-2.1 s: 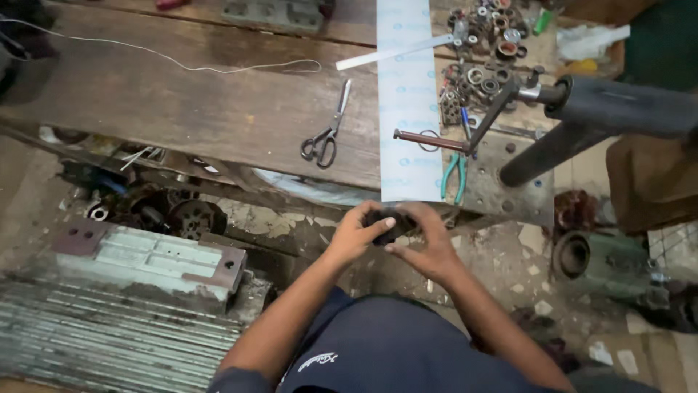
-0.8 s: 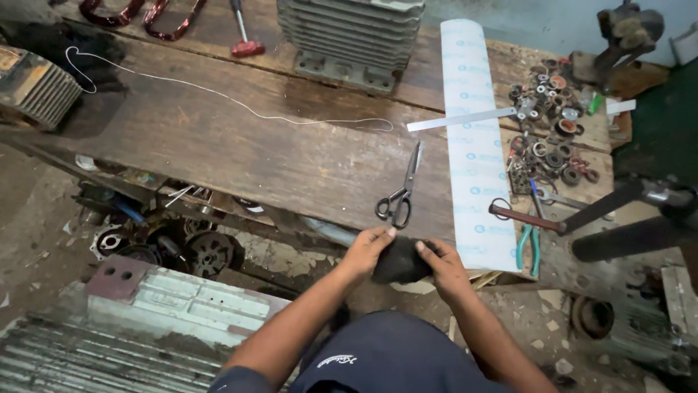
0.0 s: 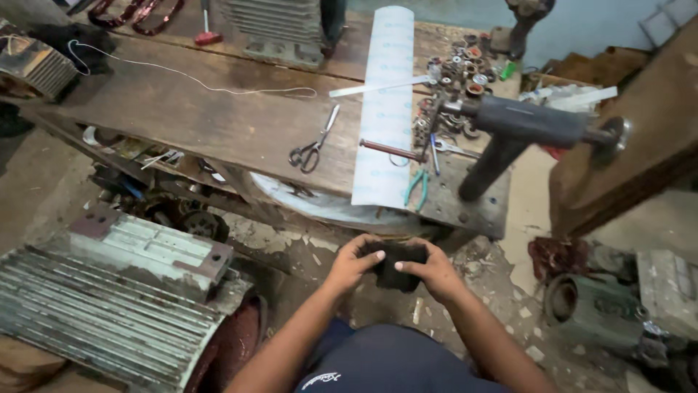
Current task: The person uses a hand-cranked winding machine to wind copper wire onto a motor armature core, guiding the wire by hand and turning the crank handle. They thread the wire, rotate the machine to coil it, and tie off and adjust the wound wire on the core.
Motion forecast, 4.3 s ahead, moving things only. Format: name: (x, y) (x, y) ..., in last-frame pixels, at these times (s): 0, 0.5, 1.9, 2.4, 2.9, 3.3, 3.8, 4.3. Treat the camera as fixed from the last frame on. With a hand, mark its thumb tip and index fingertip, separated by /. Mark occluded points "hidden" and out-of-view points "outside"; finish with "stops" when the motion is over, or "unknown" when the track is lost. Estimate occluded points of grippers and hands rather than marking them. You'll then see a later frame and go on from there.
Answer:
black cloth pad: (395, 265) (508, 325) (615, 221) (598, 217) (592, 212) (589, 215) (589, 225) (583, 244)
metal crank handle: (421, 153) (421, 153) (421, 153) (421, 153) (421, 153) (421, 153) (421, 153) (399, 114)
wooden coil winding former: (638, 126) (638, 126) (638, 126) (638, 126) (649, 134) (643, 139) (651, 146) (625, 162)
thin copper wire: hidden hidden (569, 332) (590, 298) (586, 290) (581, 279) (585, 281) (584, 289)
left hand: (381, 254)/(381, 244) (413, 280)/(415, 279) (589, 277)/(591, 278) (597, 287)/(596, 289) (582, 311)/(579, 312) (572, 305)/(568, 305) (416, 144)/(405, 130) (409, 130)/(396, 116)
right hand: (400, 265)/(403, 250) (514, 325)/(520, 314) (609, 234)/(639, 216) (625, 218)/(619, 221) (623, 208)/(615, 202) (615, 211)/(611, 208) (615, 218)/(613, 228) (609, 245)/(609, 244)

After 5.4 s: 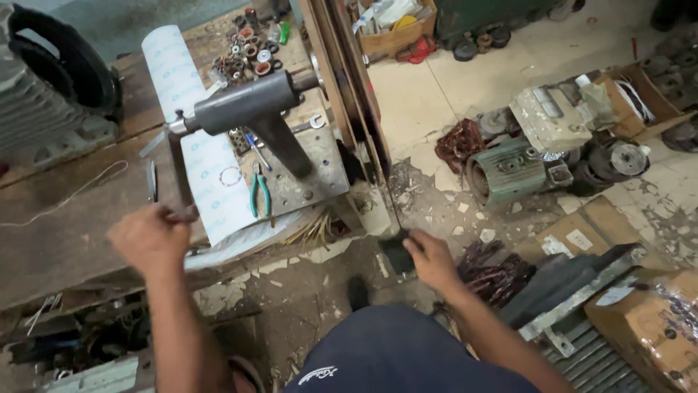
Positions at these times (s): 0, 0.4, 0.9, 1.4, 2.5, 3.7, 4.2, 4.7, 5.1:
black cloth pad: (398, 252) (398, 258) (393, 257) (401, 256) (387, 222) (391, 240) (391, 237) (390, 240) (394, 243)
metal crank handle: (181, 180) (116, 106) (175, 129) (112, 104) (144, 84) (128, 150) (184, 147) (164, 94) (102, 102)
wooden coil winding former: (344, 82) (347, 53) (353, 64) (347, 49) (349, 63) (356, 86) (343, 58) (359, 88) (348, 45)
thin copper wire: (393, 205) (392, 188) (388, 189) (393, 184) (390, 182) (391, 197) (390, 190) (392, 201) (390, 179)
left hand: (171, 215)/(170, 220) (74, 117)/(68, 132) (222, 142)/(204, 135) (81, 119)/(69, 134) (160, 92)/(122, 45) (133, 193)/(127, 190) (226, 186)/(208, 179) (172, 65)/(172, 64) (100, 120)/(83, 130)
right hand: (407, 241)/(410, 234) (408, 248)/(412, 245) (405, 250)/(409, 244) (412, 248)/(416, 241) (398, 212)/(399, 210) (401, 229)/(406, 225) (401, 228)/(405, 225) (401, 232)/(404, 229) (406, 234)/(411, 228)

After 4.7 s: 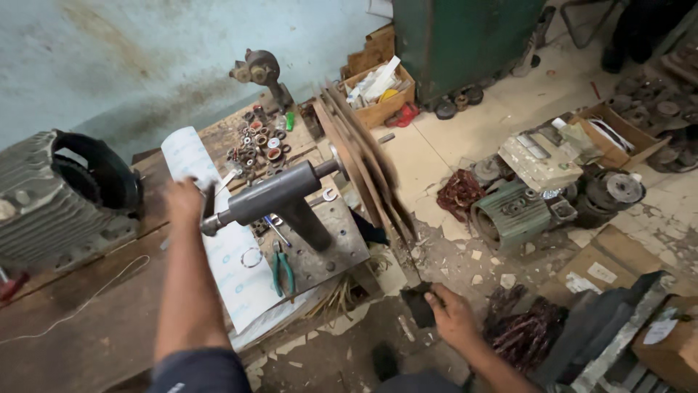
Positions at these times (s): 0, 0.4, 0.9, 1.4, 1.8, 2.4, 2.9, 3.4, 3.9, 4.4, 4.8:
metal crank handle: (208, 202) (169, 227) (198, 264) (213, 269) (223, 239) (225, 266) (226, 258) (223, 244) (219, 227) (211, 203) (177, 220)
wooden coil winding former: (365, 164) (354, 132) (367, 168) (365, 163) (355, 138) (360, 149) (357, 151) (354, 142) (362, 133) (370, 164) (356, 128)
thin copper wire: (413, 264) (408, 243) (421, 269) (417, 268) (407, 248) (417, 266) (414, 263) (409, 256) (409, 233) (417, 256) (410, 234)
left hand: (199, 167)/(198, 166) (139, 228)/(124, 239) (178, 302)/(168, 304) (225, 324)/(210, 313) (244, 247)/(234, 256) (230, 306)/(223, 303) (243, 286)/(230, 299) (244, 265)/(233, 278) (238, 221)/(226, 228) (201, 179)/(197, 185) (137, 215)/(118, 233)
right hand: (428, 295)/(430, 291) (434, 296)/(437, 289) (435, 296)/(439, 289) (427, 290)/(431, 288) (427, 295)/(431, 288) (429, 293)/(432, 288) (428, 288)/(432, 282) stops

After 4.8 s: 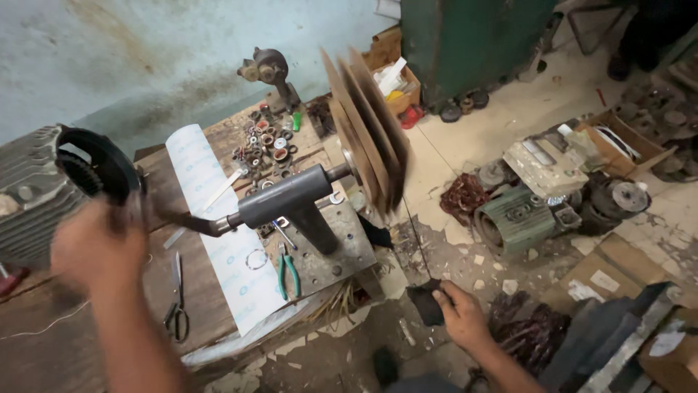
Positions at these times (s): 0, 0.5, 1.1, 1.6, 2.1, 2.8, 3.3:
black cloth pad: (425, 302) (433, 303) (432, 303) (429, 309) (427, 316) (429, 320) (423, 307)
metal crank handle: (183, 221) (203, 258) (236, 259) (178, 215) (209, 201) (196, 227) (228, 246)
wooden coil winding former: (366, 131) (383, 169) (371, 150) (360, 132) (358, 166) (352, 171) (345, 144)
thin copper wire: (418, 240) (433, 265) (428, 268) (417, 247) (416, 265) (415, 264) (411, 258)
left hand: (143, 215)/(123, 233) (178, 294)/(169, 303) (253, 299)/(239, 295) (117, 225)/(115, 226) (221, 221)/(205, 178) (242, 236)/(219, 207) (257, 281)/(235, 267)
right hand: (437, 292)/(440, 286) (443, 293)/(447, 290) (441, 293)/(444, 288) (440, 299)/(442, 295) (437, 307)/(440, 301) (439, 311)/(442, 303) (432, 298)/(434, 292)

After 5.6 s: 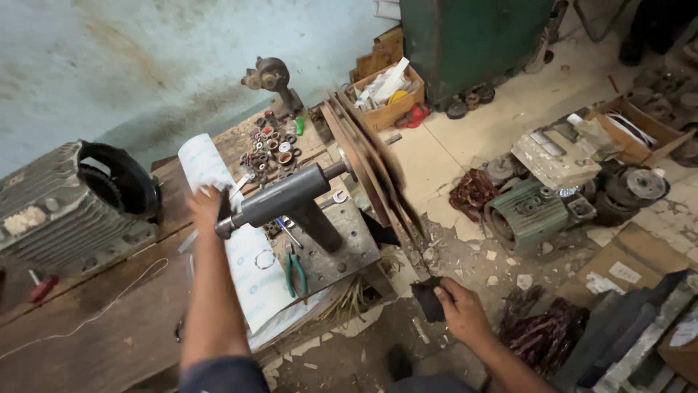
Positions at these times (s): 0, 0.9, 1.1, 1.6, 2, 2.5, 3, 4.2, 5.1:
metal crank handle: (224, 207) (239, 259) (193, 236) (242, 254) (207, 197) (192, 222) (225, 268) (240, 243) (194, 244)
wooden coil winding former: (371, 169) (365, 145) (368, 144) (363, 144) (364, 149) (358, 131) (373, 166) (358, 139) (371, 155)
thin copper wire: (424, 264) (428, 260) (420, 239) (427, 259) (423, 264) (418, 240) (428, 267) (425, 253) (422, 256)
left hand: (226, 198)/(207, 181) (255, 300)/(239, 285) (156, 249)/(147, 255) (258, 292)/(242, 285) (184, 185)/(179, 176) (153, 217)/(141, 230) (213, 308)/(206, 304) (258, 272)/(243, 263) (158, 264)/(155, 265)

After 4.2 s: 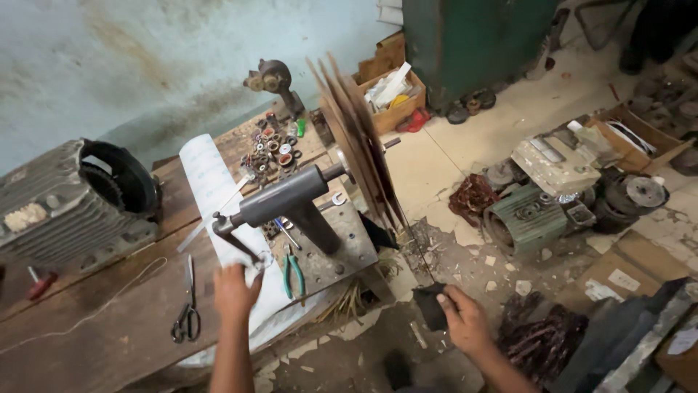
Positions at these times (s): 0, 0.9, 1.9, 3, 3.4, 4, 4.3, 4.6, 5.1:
black cloth pad: (431, 307) (427, 312) (427, 308) (428, 289) (423, 291) stops
metal crank handle: (239, 243) (193, 243) (229, 234) (202, 202) (231, 266) (241, 247) (192, 223) (227, 231) (208, 200)
wooden coil winding former: (358, 142) (370, 158) (363, 141) (364, 149) (369, 155) (358, 143) (364, 135) (369, 148) (366, 153)
thin copper wire: (422, 257) (419, 260) (415, 249) (424, 254) (423, 260) (420, 251) (417, 238) (415, 241) (425, 260)
left hand: (256, 272)/(241, 263) (156, 262)/(153, 264) (248, 239)/(239, 243) (168, 179)/(155, 177) (236, 310)/(229, 305) (256, 271)/(243, 269) (150, 223)/(140, 234) (242, 225)/(234, 234) (183, 183)/(175, 183)
right hand: (439, 297)/(441, 292) (438, 302)/(441, 297) (436, 299)/(438, 294) (437, 282)/(439, 280) (432, 281)/(435, 282) (435, 289)/(439, 286) stops

